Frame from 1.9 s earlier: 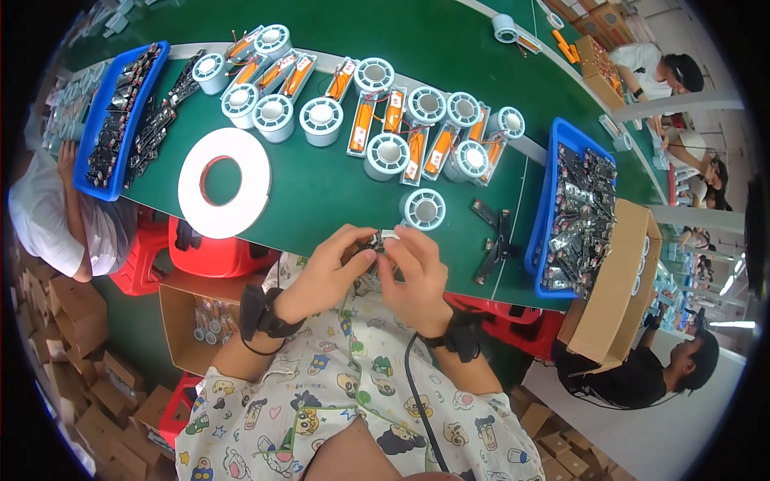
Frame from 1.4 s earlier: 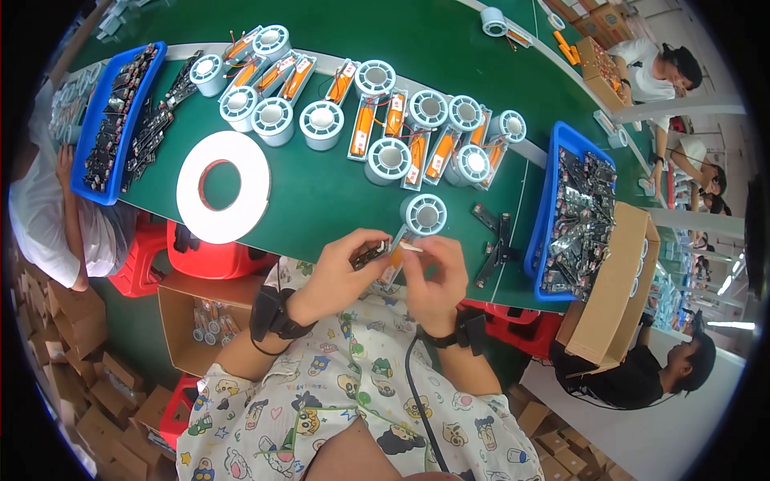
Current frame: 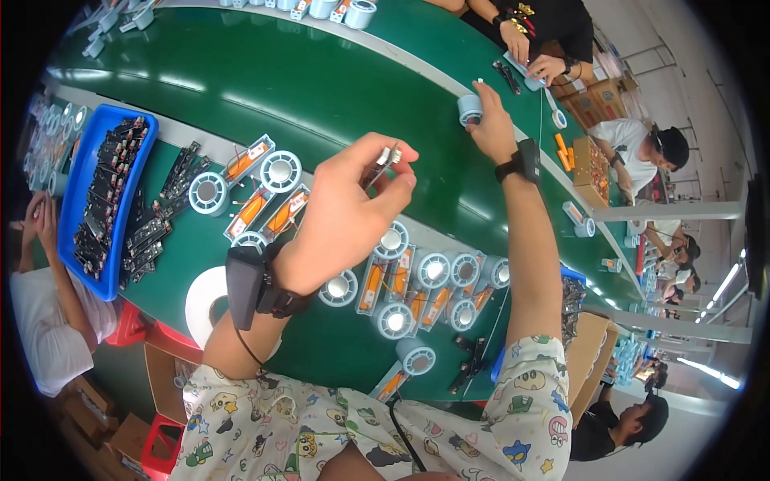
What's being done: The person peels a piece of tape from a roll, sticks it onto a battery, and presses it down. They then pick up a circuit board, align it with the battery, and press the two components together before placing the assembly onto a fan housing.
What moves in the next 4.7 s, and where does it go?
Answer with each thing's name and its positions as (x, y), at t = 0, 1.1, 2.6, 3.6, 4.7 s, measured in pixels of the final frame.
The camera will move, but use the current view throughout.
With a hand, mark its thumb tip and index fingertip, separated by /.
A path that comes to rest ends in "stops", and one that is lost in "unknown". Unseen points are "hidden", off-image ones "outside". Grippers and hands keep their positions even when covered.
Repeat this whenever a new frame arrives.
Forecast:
white foam tape roll: (212, 307) (212, 307) (212, 307) (212, 307) (287, 303)
black circuit board: (380, 168) (330, 280) (399, 217) (319, 344) hidden
light blue fan housing with orange battery: (472, 112) (222, 70) stops
small piece of white tape: (480, 82) (481, 188) hidden hidden hidden
left hand: (406, 183)/(409, 162) (331, 278)/(358, 247) (408, 245)/(430, 180) (315, 345)/(323, 329) (313, 393)/(315, 368)
right hand: (471, 125)/(474, 84) (492, 186)/(507, 166) (430, 269)/(438, 231) (456, 323)/(462, 314) (351, 388)/(365, 378)

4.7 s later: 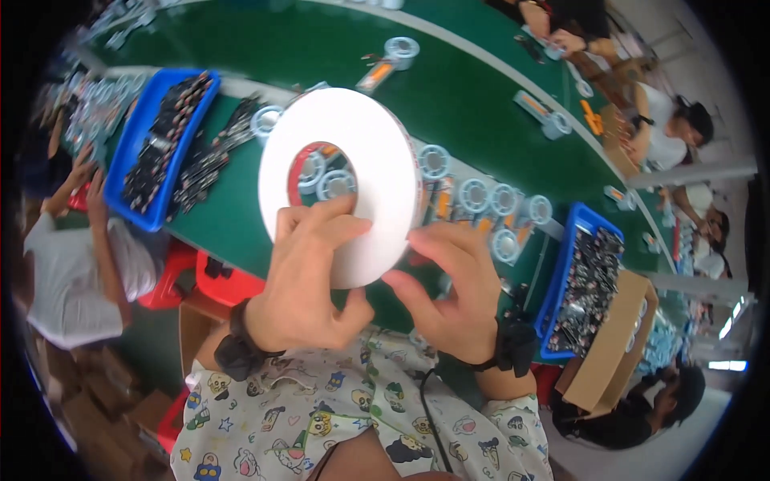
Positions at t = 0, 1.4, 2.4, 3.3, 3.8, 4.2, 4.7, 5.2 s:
white foam tape roll: (340, 184) outside outside (444, 49) (491, 71) (448, 35) (432, 34) (422, 35)
left hand: (354, 285)/(363, 222) (338, 6)/outside (382, 25)/(379, 1) (461, 117)/(467, 69) (463, 142)/(484, 95) (449, 102)/(452, 50) (453, 104)/(456, 57) (441, 97)/(449, 47)
right hand: (394, 277)/(412, 240) (503, 76)/(515, 77) (485, 69)/(494, 71) (480, 124)/(494, 102) (513, 185)/(535, 150) (565, 130)/(573, 122) (548, 132)/(556, 123) (544, 127)/(557, 118)

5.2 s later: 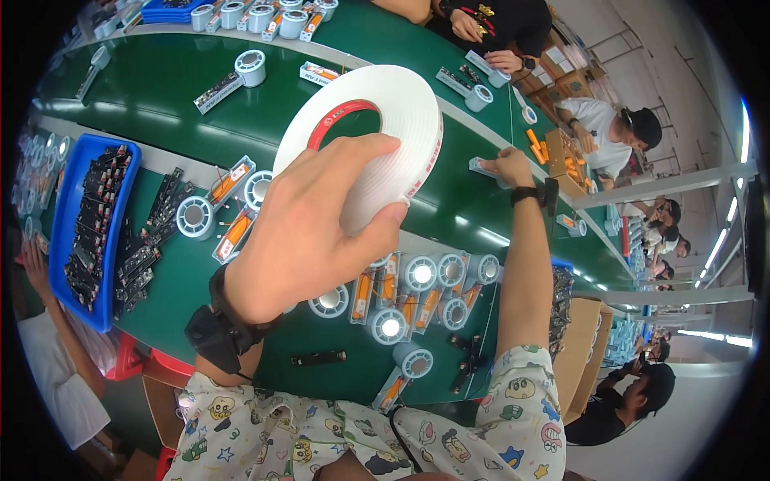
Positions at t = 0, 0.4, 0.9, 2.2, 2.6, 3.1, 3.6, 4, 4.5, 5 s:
white foam tape roll: (359, 144) (353, 147) (366, 150) (421, 178) (406, 173) (410, 179) (380, 173) (365, 178) (357, 312) (201, 357)
left hand: (383, 212)/(394, 144) (380, 212)/(387, 142) (379, 222)/(408, 149) (391, 239)/(419, 175) (386, 242)/(414, 176) (396, 244)/(413, 184) (377, 243)/(404, 175) (384, 240)/(400, 170) (384, 342)/(412, 262) (248, 368)/(218, 343)
right hand: (487, 163)/(500, 152) (477, 158)/(481, 142) (426, 218)/(437, 188) (561, 185)/(569, 181) (539, 193)/(548, 188) (526, 188)/(534, 183) (522, 185)/(526, 188) (522, 187)/(523, 185) (487, 305)/(494, 302) (428, 354)/(431, 348)

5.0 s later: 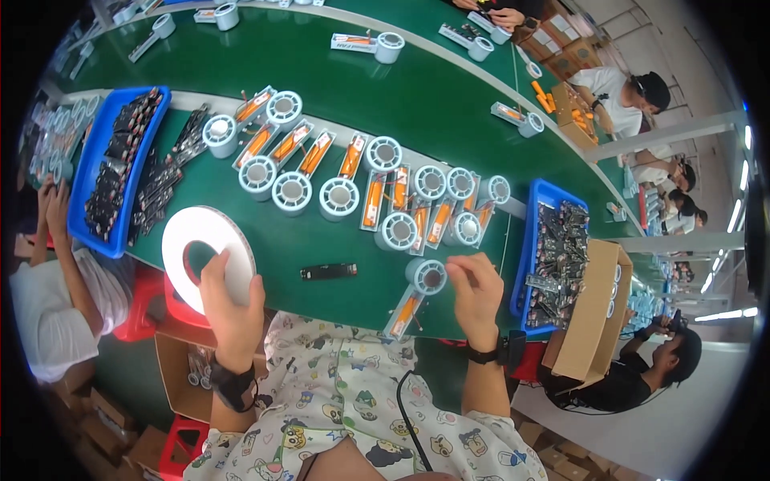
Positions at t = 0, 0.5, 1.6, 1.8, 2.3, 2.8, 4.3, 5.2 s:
black circuit board: (328, 272) (331, 270) (376, 311) (380, 307) (387, 305) (382, 307) (389, 301) (394, 300)
left hand: (256, 282)/(228, 251) (261, 265)/(236, 238) (383, 321)/(386, 298) (382, 316)/(387, 296) (389, 312)/(395, 291) (384, 315)/(389, 304) (396, 310)/(406, 288) (397, 309)/(412, 295)
right hand: (444, 270)/(446, 263) (359, 280)/(358, 267) (405, 320)/(406, 308) (402, 313)/(402, 306) (403, 303)/(407, 299) (399, 306)/(404, 295) (416, 301)/(418, 292) (423, 302)/(436, 299)

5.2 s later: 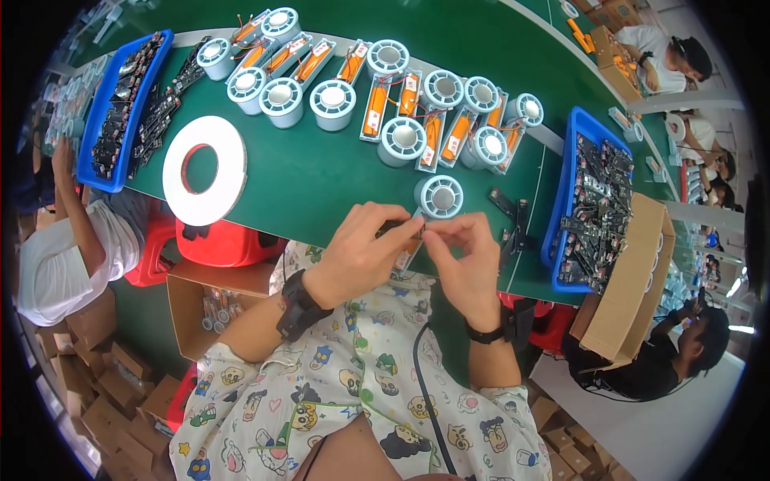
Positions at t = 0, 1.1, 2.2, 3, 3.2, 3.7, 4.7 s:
black circuit board: (395, 226) (402, 224) (402, 221) (399, 222) (400, 222) (401, 222) (414, 226)
right hand: (432, 234)/(447, 230) (428, 233)/(431, 219) (429, 239)/(435, 221) (429, 235)/(436, 214) (427, 236)/(433, 218) (429, 228)/(431, 219) (432, 246)/(434, 231)

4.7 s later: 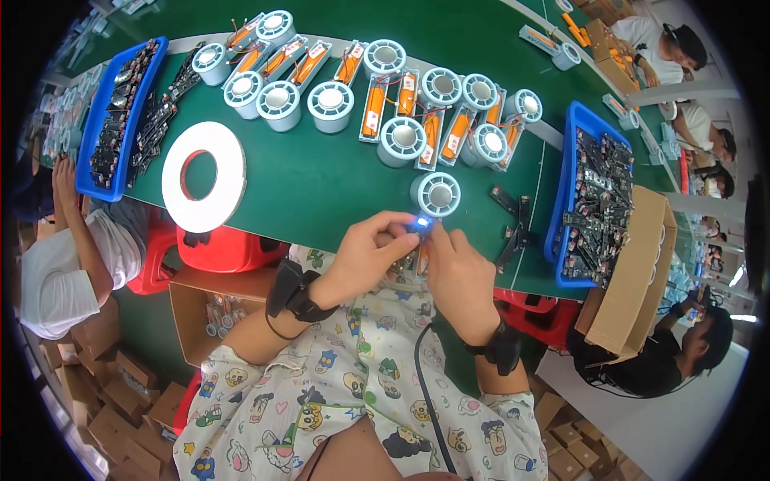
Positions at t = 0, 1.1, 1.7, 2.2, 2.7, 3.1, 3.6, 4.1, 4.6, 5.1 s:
white foam tape roll: (203, 176) (203, 176) (203, 176) (205, 187) outside outside outside outside outside outside
black circuit board: (415, 228) (444, 248) (465, 257) (423, 17) outside outside outside outside hidden hidden
light blue fan housing with orange battery: (428, 216) (441, 218) (449, 240) outside outside outside outside outside hidden hidden
left hand: (411, 241)/(412, 222) (436, 247)/(428, 226) (365, 258)/(350, 233) (242, 235)/(218, 197) (233, 50)/outside outside outside outside outside outside
right hand: (435, 248)/(436, 233) (450, 227)/(455, 219) (457, 258)/(478, 252) (407, 8)/(418, 12) outside outside outside outside outside outside

